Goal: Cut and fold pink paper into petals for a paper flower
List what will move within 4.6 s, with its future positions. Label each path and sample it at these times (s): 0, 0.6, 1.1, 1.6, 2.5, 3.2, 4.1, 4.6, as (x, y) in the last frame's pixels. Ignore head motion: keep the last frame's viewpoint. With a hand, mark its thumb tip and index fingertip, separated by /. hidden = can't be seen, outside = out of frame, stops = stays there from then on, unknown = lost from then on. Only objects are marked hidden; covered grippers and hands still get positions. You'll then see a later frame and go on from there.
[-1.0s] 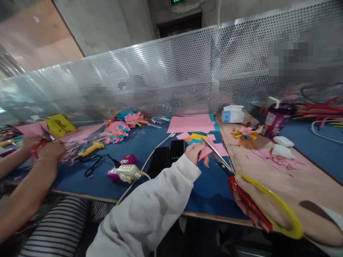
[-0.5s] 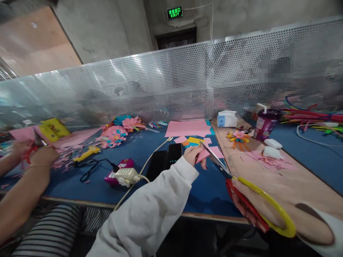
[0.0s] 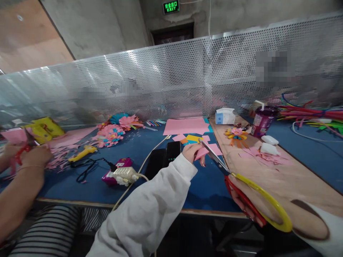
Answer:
red and yellow handled scissors: (237, 181) (237, 180) (238, 167) (239, 157) stops
small pink paper piece for a petal: (202, 152) (202, 152) (202, 152) (196, 142) (188, 140) (187, 141) (195, 144) (197, 142)
rectangular pink paper offcut: hidden hidden hidden (213, 168) hidden (233, 183) (234, 185) (256, 154)
left hand: (203, 145)/(204, 160) (203, 145)/(204, 160) (203, 145)/(204, 158) (195, 133)/(196, 144) (190, 142)/(188, 142) (189, 142)/(186, 142) (197, 145)/(196, 146) (200, 142)/(195, 145)

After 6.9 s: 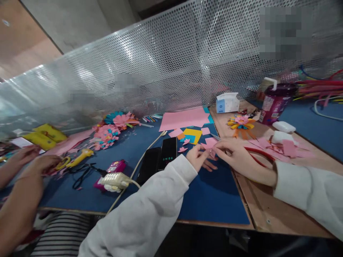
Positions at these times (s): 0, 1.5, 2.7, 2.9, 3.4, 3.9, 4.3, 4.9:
small pink paper piece for a petal: (208, 148) (207, 147) (211, 155) stops
left hand: (214, 147)/(209, 151) (210, 152)/(207, 149) (214, 156)/(210, 150) (214, 156)/(210, 151) (213, 155)/(209, 150) (212, 154)/(208, 149) (211, 153)/(207, 149) (210, 152)/(208, 150)

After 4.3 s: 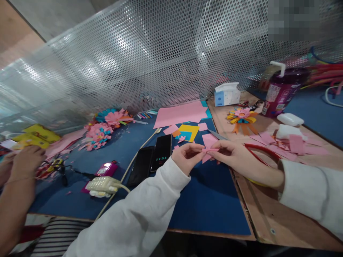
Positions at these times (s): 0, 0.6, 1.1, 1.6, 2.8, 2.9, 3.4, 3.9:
small pink paper piece for a petal: (206, 155) (206, 155) (206, 155) (206, 155) (199, 147) (200, 149) (188, 140) (190, 142)
left hand: (208, 154)/(204, 149) (206, 152)/(204, 150) (206, 152)/(203, 150) (206, 151)/(204, 149) (198, 145)/(195, 144) (199, 146)/(195, 145) (186, 137)/(182, 138) (189, 139)/(185, 139)
right hand: (208, 152)/(209, 156) (209, 152)/(210, 157) (208, 151)/(208, 156) (208, 151)/(208, 156) (214, 152)/(205, 148) (216, 157)/(202, 154) (217, 162)/(197, 154) (220, 169)/(195, 166)

